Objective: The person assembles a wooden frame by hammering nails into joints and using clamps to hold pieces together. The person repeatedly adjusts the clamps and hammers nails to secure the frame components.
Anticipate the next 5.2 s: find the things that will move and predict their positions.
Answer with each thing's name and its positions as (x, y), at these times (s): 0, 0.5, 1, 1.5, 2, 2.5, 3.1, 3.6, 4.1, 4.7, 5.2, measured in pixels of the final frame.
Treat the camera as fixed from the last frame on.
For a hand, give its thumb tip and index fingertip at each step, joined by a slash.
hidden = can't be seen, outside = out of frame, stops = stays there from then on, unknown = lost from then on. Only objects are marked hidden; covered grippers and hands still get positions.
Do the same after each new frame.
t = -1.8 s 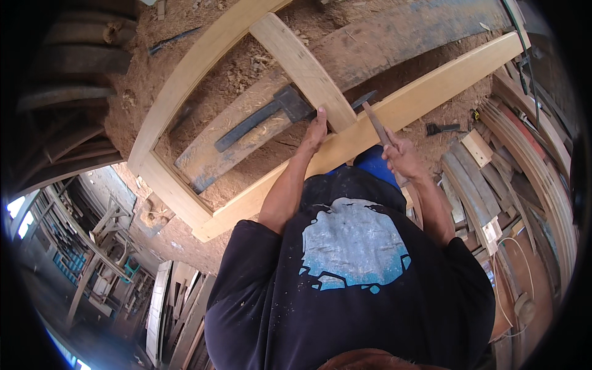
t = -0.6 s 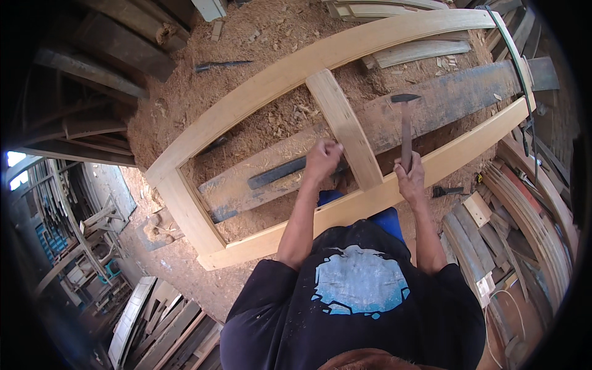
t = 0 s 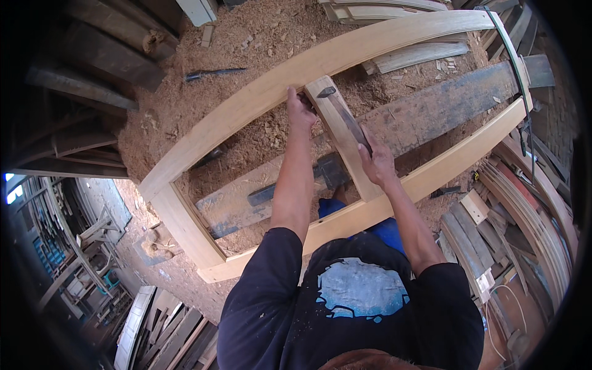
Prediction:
small wooden-handled hammer: (348, 118) (322, 149) (328, 139) (406, 120) (401, 121) (401, 121) (392, 118) (488, 78) (530, 112) (521, 112) (537, 121)
heavy dark block-headed mallet: (313, 179) (313, 179) (313, 179) (303, 180) (345, 186) (463, 192) (496, 174) (483, 93) (501, 90) stops
left hand: (287, 86)/(304, 84) (278, 93)/(301, 98) (284, 149)/(283, 148) (303, 186)/(297, 167) (335, 199)/(329, 185) (421, 158)/(410, 144) (399, 124)/(389, 118) (490, 91)/(482, 89) (523, 115)/(517, 110) (504, 111)/(495, 103) (514, 96)/(505, 99)
right hand: (360, 147)/(365, 128) (346, 172)/(343, 160) (346, 167)/(343, 154) (392, 153)/(403, 139) (399, 186)/(404, 173) (460, 176)/(458, 178) (500, 159)/(498, 161) (483, 96)/(481, 99) (526, 107)/(523, 108) (519, 103)/(516, 103) (533, 116)/(532, 117)

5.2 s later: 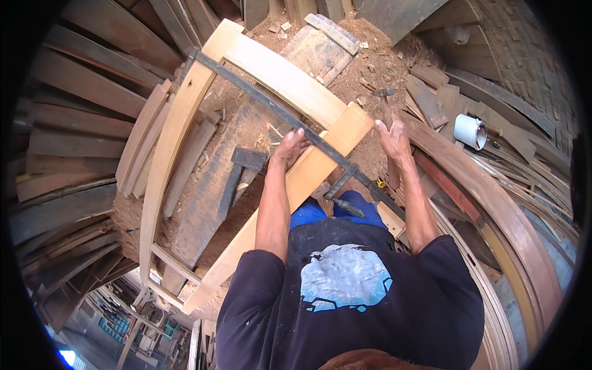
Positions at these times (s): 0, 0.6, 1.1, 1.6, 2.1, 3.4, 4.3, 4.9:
small wooden-handled hammer: (389, 128) (374, 134) (376, 135) (368, 129) (366, 126) (296, 53) (271, 62) (293, 84)
long metal bar clamp: (310, 135) (311, 136) (313, 136) (314, 138) (316, 141) (277, 110) (275, 107) (297, 128)
left hand: (301, 129)/(309, 128) (310, 115)/(315, 115) (309, 116)/(317, 116) (313, 122)/(318, 121) (315, 127)/(321, 128) (211, 80)/(228, 81) (221, 62)/(232, 55) (214, 66)/(223, 61)
right hand: (378, 122)/(383, 120) (370, 149)/(374, 140) (365, 139)/(373, 135) (370, 145)/(379, 142) (368, 147)/(375, 139) (306, 65)/(305, 45) (286, 81)/(280, 59) (367, 111)/(371, 109)

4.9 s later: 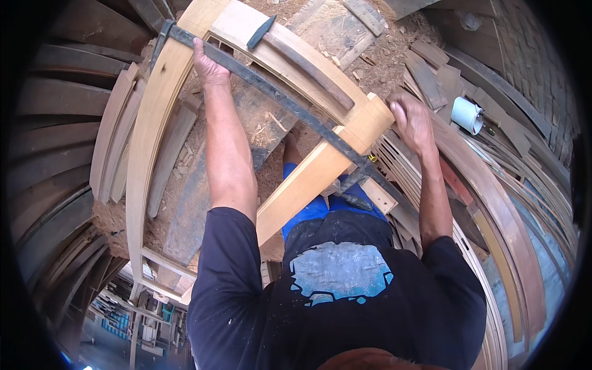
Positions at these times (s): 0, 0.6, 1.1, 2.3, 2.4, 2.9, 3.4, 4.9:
long metal bar clamp: (305, 116) (317, 130) (318, 128) (316, 129) (307, 123) (311, 119) (312, 118) (307, 129)
left hand: (194, 37)/(205, 29) (319, 126)/(317, 125) (329, 111)/(330, 115) (314, 111)/(317, 113) (308, 126)/(304, 125) (292, 156)/(284, 164) (291, 153)/(283, 159) (287, 158)/(279, 165)
right hand: (393, 105)/(394, 102) (349, 204)/(356, 188) (339, 203)/(342, 199) (340, 202)/(345, 191) (342, 196)/(345, 190) (346, 204)/(345, 198) (346, 197)/(349, 190) (347, 209)/(346, 202)

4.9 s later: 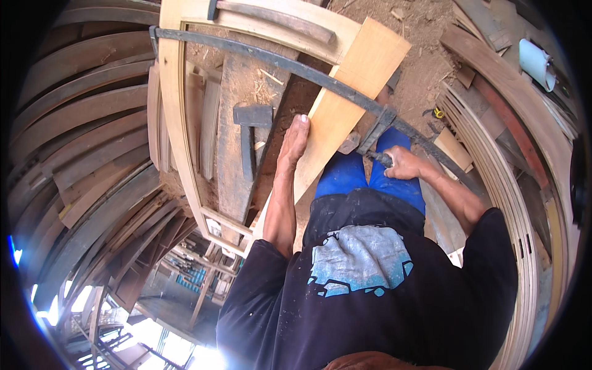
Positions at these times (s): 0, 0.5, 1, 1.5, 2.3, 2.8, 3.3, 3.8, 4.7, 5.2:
small wooden-handled hammer: (271, 16) (263, 2) outside outside (390, 26) (400, 72) (379, 44) outside outside outside
long metal bar clamp: (326, 81) (258, 56) stops
left hand: (305, 116)/(306, 124) (309, 110)/(306, 111) (306, 97)/(295, 88) outside (316, 1)/outside outside outside outside outside outside
right hand: (388, 174)/(388, 165) (319, 25)/outside (309, 18)/(317, 6) outside (429, 59)/(415, 21) (418, 90)/(423, 77) (407, 80)/(412, 67) (287, 2)/outside outside outside

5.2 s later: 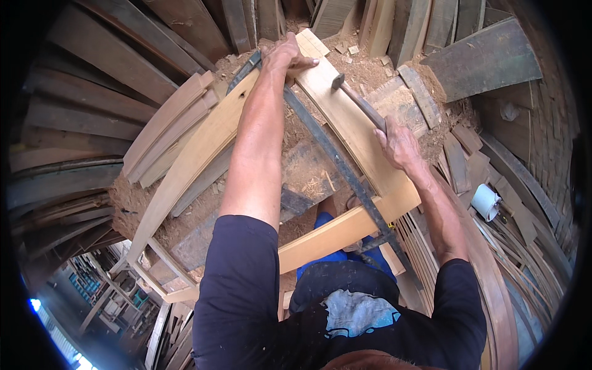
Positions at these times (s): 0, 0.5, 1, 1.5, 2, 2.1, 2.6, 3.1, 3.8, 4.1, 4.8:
small wooden-handled hammer: (364, 106) (365, 101) (399, 79) (378, 91) (386, 99) (387, 109) (396, 117) (390, 94) (408, 119) (411, 130) (413, 141)
heavy dark block-headed mallet: (290, 203) (290, 203) (290, 203) (290, 203) (290, 203) (290, 203) (290, 203) (290, 203) (274, 211) (286, 207) (285, 196)
left hand: (318, 64)/(288, 39) (306, 71)/(282, 44) (308, 69)/(283, 42) (309, 71)/(284, 38) (311, 68)/(286, 38) (306, 64)/(282, 36) (304, 159)/(281, 145) (299, 157)/(283, 145) (278, 218)/(267, 203) (286, 219)/(277, 207) (294, 213)/(280, 196)
right hand: (379, 132)/(389, 127) (380, 136)/(383, 108) (396, 99)/(396, 81) (387, 102)/(382, 87) (389, 109)/(391, 95) (393, 118)/(393, 104) (403, 130)/(403, 115) (398, 106)/(399, 90) (410, 142)/(415, 137) (418, 158)/(426, 151) (359, 260)/(368, 252)

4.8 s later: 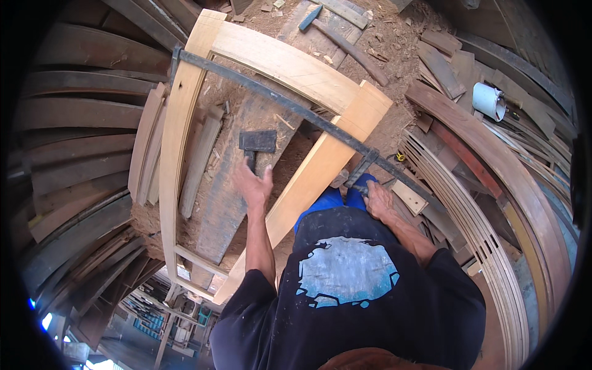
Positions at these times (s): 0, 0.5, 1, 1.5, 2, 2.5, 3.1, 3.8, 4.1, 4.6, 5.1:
heavy dark block-headed mallet: (253, 155) (249, 163) (249, 163) (258, 161) (306, 83) (301, 6) (285, 21) (358, 33) (349, 28) (350, 14) (346, 15)
long metal bar clamp: (319, 122) (318, 137) (315, 140) (290, 106) (290, 106) (290, 106) (290, 106) (290, 106) (290, 106) (290, 106) (288, 98)
left hand: (272, 169)/(252, 158) (316, 160)/(303, 160) (316, 165)/(300, 159) (268, 181)/(253, 179) (291, 119)/(266, 101) (276, 39)/(242, 35) (275, 38)/(241, 36) (273, 41)/(249, 26) (273, 40)/(247, 27) unknown
right hand: (364, 198)/(370, 187) (363, 203)/(366, 193) (364, 206)/(365, 199) (317, 166)/(320, 154) (292, 77)/(298, 80) outside/(284, 5) (265, 23)/(276, 28) (351, 42)/(360, 27) (352, 41)/(359, 29) (354, 26)/(354, 11) (348, 27)/(351, 12)

